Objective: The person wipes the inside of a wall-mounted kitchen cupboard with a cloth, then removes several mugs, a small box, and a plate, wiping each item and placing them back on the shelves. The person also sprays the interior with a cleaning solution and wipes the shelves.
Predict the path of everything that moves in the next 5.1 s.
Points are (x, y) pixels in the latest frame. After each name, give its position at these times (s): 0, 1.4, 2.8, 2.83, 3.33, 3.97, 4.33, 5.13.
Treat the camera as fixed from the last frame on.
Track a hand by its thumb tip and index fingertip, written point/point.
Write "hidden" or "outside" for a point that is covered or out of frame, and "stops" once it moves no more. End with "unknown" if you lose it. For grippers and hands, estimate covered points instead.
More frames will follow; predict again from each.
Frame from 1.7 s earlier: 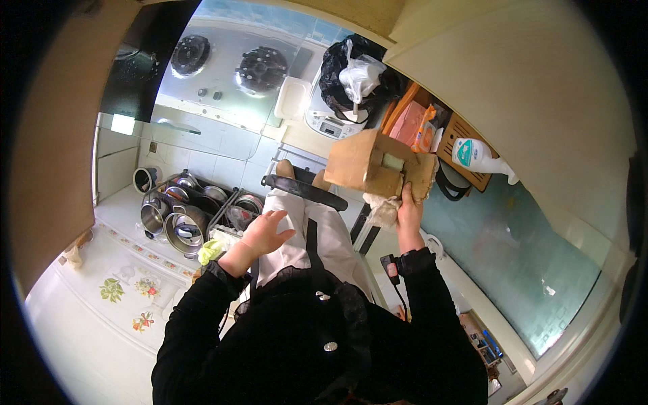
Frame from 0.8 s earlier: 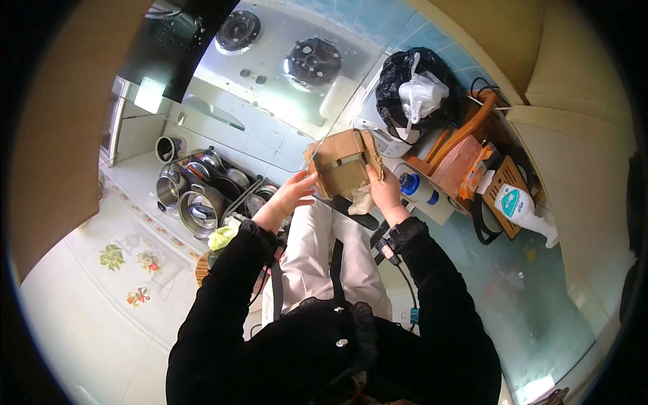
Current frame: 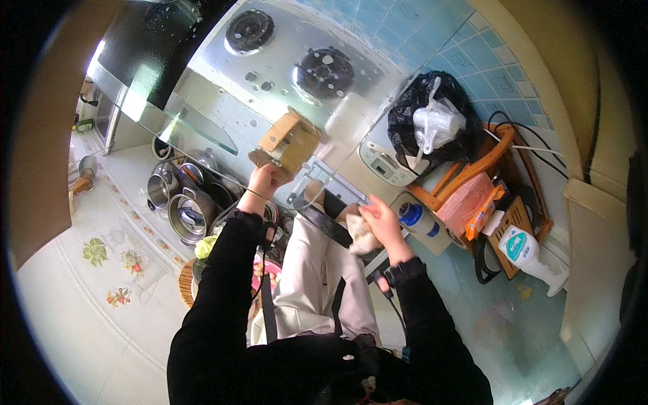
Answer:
brown cardboard box: (289, 143) (309, 109) stops
pale green cleaning cloth: (361, 233) (365, 264) (500, 376) (475, 333) (197, 300) (215, 289) (219, 305) (334, 356)
left hand: (286, 175)/(289, 168) (297, 126)/(293, 127) (552, 384)/(592, 218) (513, 363)/(552, 202) (179, 279)/(185, 263) (195, 268)/(202, 252) (212, 303)/(221, 278) (367, 334)/(390, 309)
right hand: (359, 209)/(369, 198) (369, 241)/(367, 236) unknown

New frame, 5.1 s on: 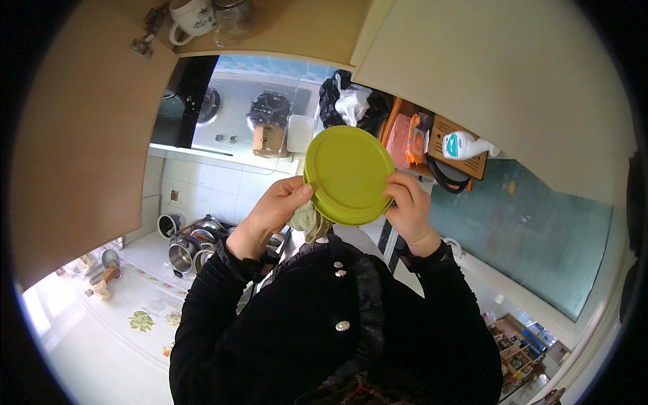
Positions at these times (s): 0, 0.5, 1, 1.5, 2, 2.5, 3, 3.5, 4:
pale green cleaning cloth: (309, 220) (303, 225) (306, 239) (287, 255) (284, 267) (298, 215) (350, 185) (340, 188) (336, 197)
round green plastic plate: (349, 174) (386, 204) (366, 205) (350, 161) (363, 129) hidden hidden hidden hidden
glass teapot with metal lid: (233, 16) (233, 16) (233, 16) (233, 16) (233, 16) (233, 16) (233, 16) (248, 7) (90, 87)
left hand: (309, 186)/(325, 182) (314, 190)/(320, 202) (320, 213)/(322, 221) (289, 228)/(296, 232) (278, 241)/(287, 243) (279, 192)/(286, 190) (275, 110)/(244, 84) (240, 25)/(241, 37) (53, 139)/(83, 118)
right hand: (382, 199)/(385, 190) (400, 216)/(405, 217) (378, 210)/(376, 216) (356, 163)/(357, 171) (368, 140)/(368, 149) (322, 178)/(315, 182) (349, 172)/(343, 166) (338, 175)/(335, 169) (331, 183)/(328, 178)

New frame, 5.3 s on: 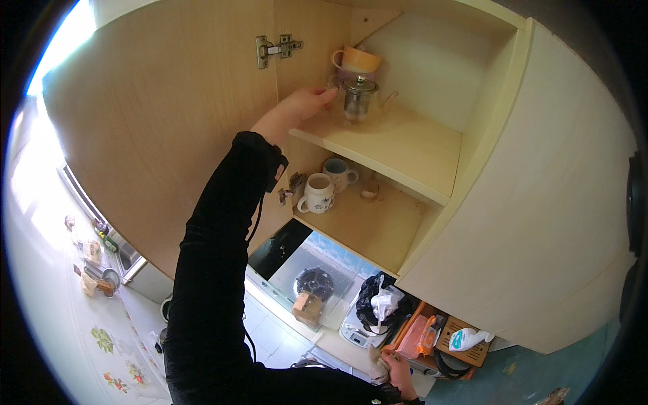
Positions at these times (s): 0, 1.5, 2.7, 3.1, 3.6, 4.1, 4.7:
glass teapot with metal lid: (358, 101) (369, 108) (364, 108) (335, 102) (337, 99) (316, 97) (309, 106)
left hand: (334, 91)/(330, 102) (315, 84)/(314, 86) (346, 105)/(335, 98) (311, 96)/(306, 94) (339, 129)/(341, 84) (330, 123)/(328, 80) (314, 223)/(309, 215)

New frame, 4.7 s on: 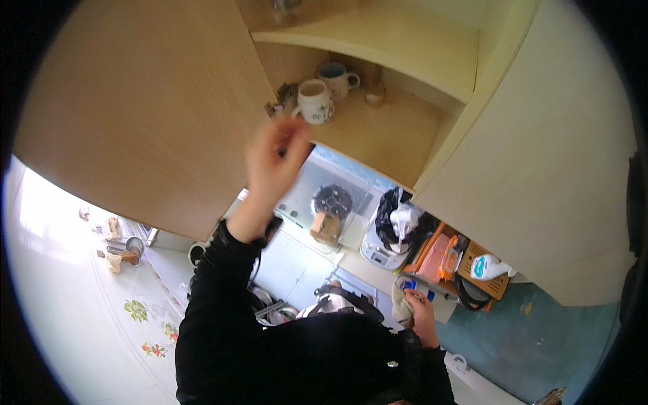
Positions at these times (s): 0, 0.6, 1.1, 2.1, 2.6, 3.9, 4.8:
pale green cleaning cloth: (402, 306) (391, 302) (392, 314) (390, 265) (389, 273) (395, 267) (394, 305)
small clear glass cup: (375, 93) (375, 93) (377, 118) (381, 220) (385, 235) (392, 228) (392, 271)
small white round disc: hidden hidden hidden (391, 216) (394, 231) (371, 211) (351, 284)
left hand: (305, 138)/(298, 129) (376, 227)/(371, 226) (381, 103)/(377, 102) (358, 240)/(371, 228) (374, 248)/(382, 231) (351, 208)/(355, 220) (347, 279)/(346, 278)
right hand: (409, 293)/(405, 291) (398, 287)/(393, 286) (401, 301)/(396, 301) (388, 255)/(403, 238) (396, 259)/(402, 254) (408, 249)/(413, 245) (404, 286)/(410, 285)

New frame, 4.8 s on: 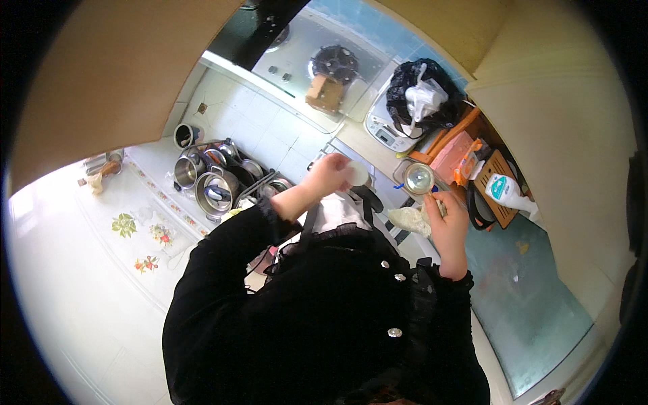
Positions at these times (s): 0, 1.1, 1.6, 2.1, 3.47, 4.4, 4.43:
pale green cleaning cloth: (410, 220) (414, 194) (419, 223) (419, 233) (407, 236) (410, 229) (410, 229)
small clear glass cup: (418, 178) (395, 99) hidden hidden hidden hidden hidden
small white round disc: (355, 173) hidden (331, 95) stops
left hand: (351, 168)/(349, 165) (403, 148)/(419, 51) unknown
right hand: (427, 198)/(433, 197) (431, 184)/(449, 158) (438, 212)/(448, 200) (443, 225)/(451, 220) (424, 224)/(431, 215) stops

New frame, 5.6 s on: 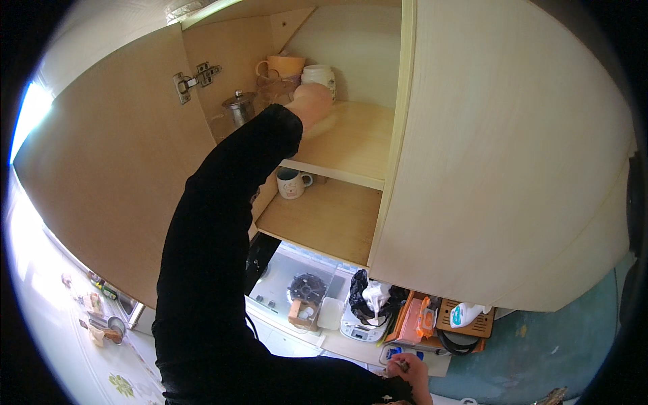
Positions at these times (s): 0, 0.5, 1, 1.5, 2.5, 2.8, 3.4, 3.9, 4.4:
pale green cleaning cloth: (395, 369) (397, 368) (386, 374) (379, 377) (342, 342) (364, 375) (365, 403) (387, 384) (384, 378)
mug with blue interior: (291, 182) (291, 182) (291, 182) (292, 181) (311, 293) (342, 328) (360, 366) (375, 365) (369, 361)
left hand: (320, 103)/(315, 103) (311, 104)/(306, 104) (297, 243)/(291, 225) (298, 186)/(294, 183) (313, 316)/(308, 309) (328, 350)/(330, 341) (349, 379)/(349, 370) (316, 398)/(310, 390) outside/(322, 398)
right hand: (389, 363)/(395, 359) (386, 366)/(393, 361) (382, 369)/(388, 363) (373, 373)/(378, 366) (342, 325)/(350, 307) (357, 352)/(360, 355) (364, 379)/(363, 386) (377, 370)/(379, 377) (377, 367)/(381, 370)

